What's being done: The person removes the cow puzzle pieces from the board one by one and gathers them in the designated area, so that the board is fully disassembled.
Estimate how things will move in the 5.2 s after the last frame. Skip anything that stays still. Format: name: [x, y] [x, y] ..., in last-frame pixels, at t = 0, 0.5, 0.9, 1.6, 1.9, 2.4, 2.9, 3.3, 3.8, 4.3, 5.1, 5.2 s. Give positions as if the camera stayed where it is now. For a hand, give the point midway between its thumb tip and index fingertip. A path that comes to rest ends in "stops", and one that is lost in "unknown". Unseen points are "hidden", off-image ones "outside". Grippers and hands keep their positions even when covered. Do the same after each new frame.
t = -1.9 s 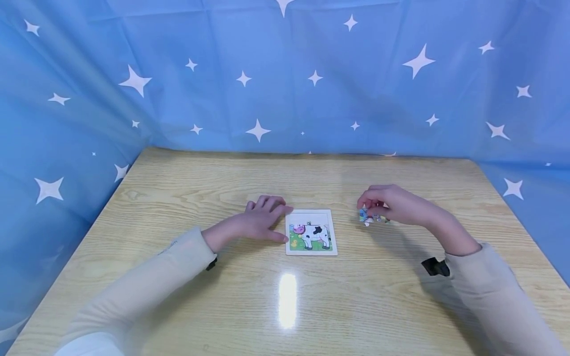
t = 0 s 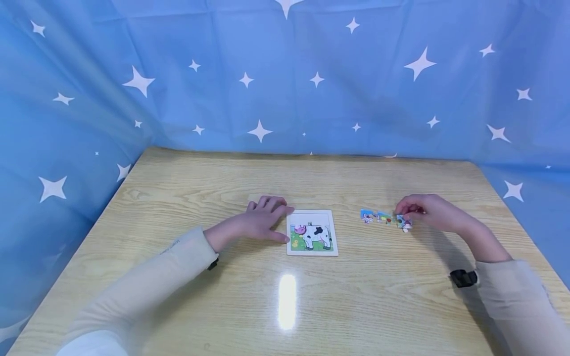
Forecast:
right hand: [407, 216] [406, 216] [406, 217] [398, 215] [391, 216] [378, 215] [362, 215] [352, 215] [338, 216] [326, 221] [311, 228] [311, 229]

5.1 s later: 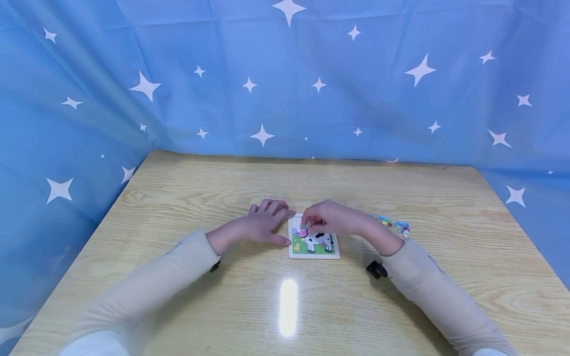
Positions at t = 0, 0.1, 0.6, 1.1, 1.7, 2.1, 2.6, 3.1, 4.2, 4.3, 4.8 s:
pink cow head puzzle piece: [301, 234] [301, 234] [301, 234] [301, 234] [301, 234] [300, 235] [301, 235] [313, 232] [346, 233] [349, 234] [359, 234]
right hand: [313, 231] [313, 232] [312, 235] [311, 236] [311, 235] [312, 240] [314, 238] [322, 235] [356, 233] [358, 234] [369, 235]

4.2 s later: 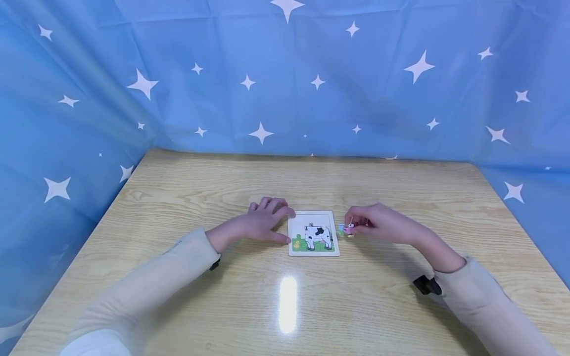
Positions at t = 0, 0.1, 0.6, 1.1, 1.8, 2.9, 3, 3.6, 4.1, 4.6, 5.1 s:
pink cow head puzzle piece: [346, 230] [348, 231] [358, 232] [365, 232] [367, 230] [368, 228] [368, 228] [369, 230] [366, 231] [366, 231] hidden
right hand: [355, 231] [357, 231] [369, 232] [375, 230] [379, 229] [376, 233] [376, 233] [377, 234] [377, 234] [370, 231] [356, 231]

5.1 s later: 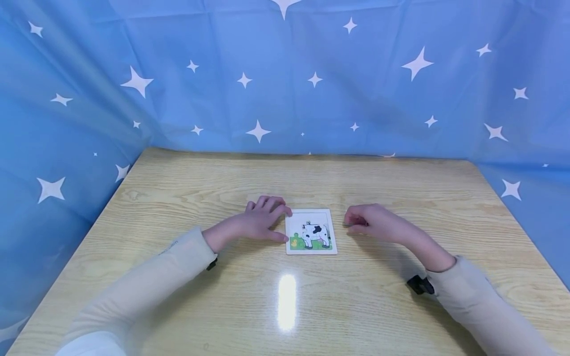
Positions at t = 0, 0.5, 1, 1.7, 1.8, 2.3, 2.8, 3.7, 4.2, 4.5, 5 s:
right hand: [354, 230] [343, 229] [335, 230] [324, 230] [323, 230] [319, 232] [318, 231] stops

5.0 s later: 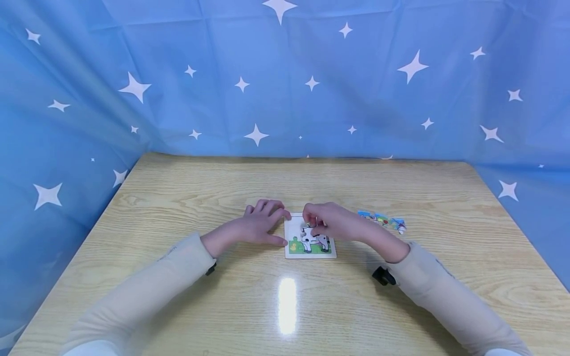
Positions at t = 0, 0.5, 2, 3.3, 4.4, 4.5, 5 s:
white cow torso puzzle piece: [307, 231] [315, 230] [368, 229] [384, 236] stops
right hand: [316, 230] [323, 223] [377, 225] [390, 228] stops

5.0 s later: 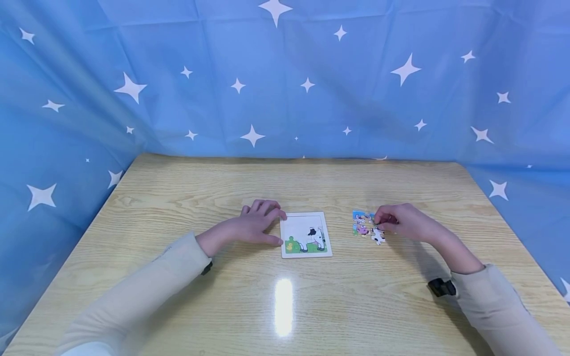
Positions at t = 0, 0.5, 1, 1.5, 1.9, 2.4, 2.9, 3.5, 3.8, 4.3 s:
right hand: [385, 227] [381, 227] [369, 228] [354, 230] [344, 232] [331, 233] [325, 233] [321, 235] stops

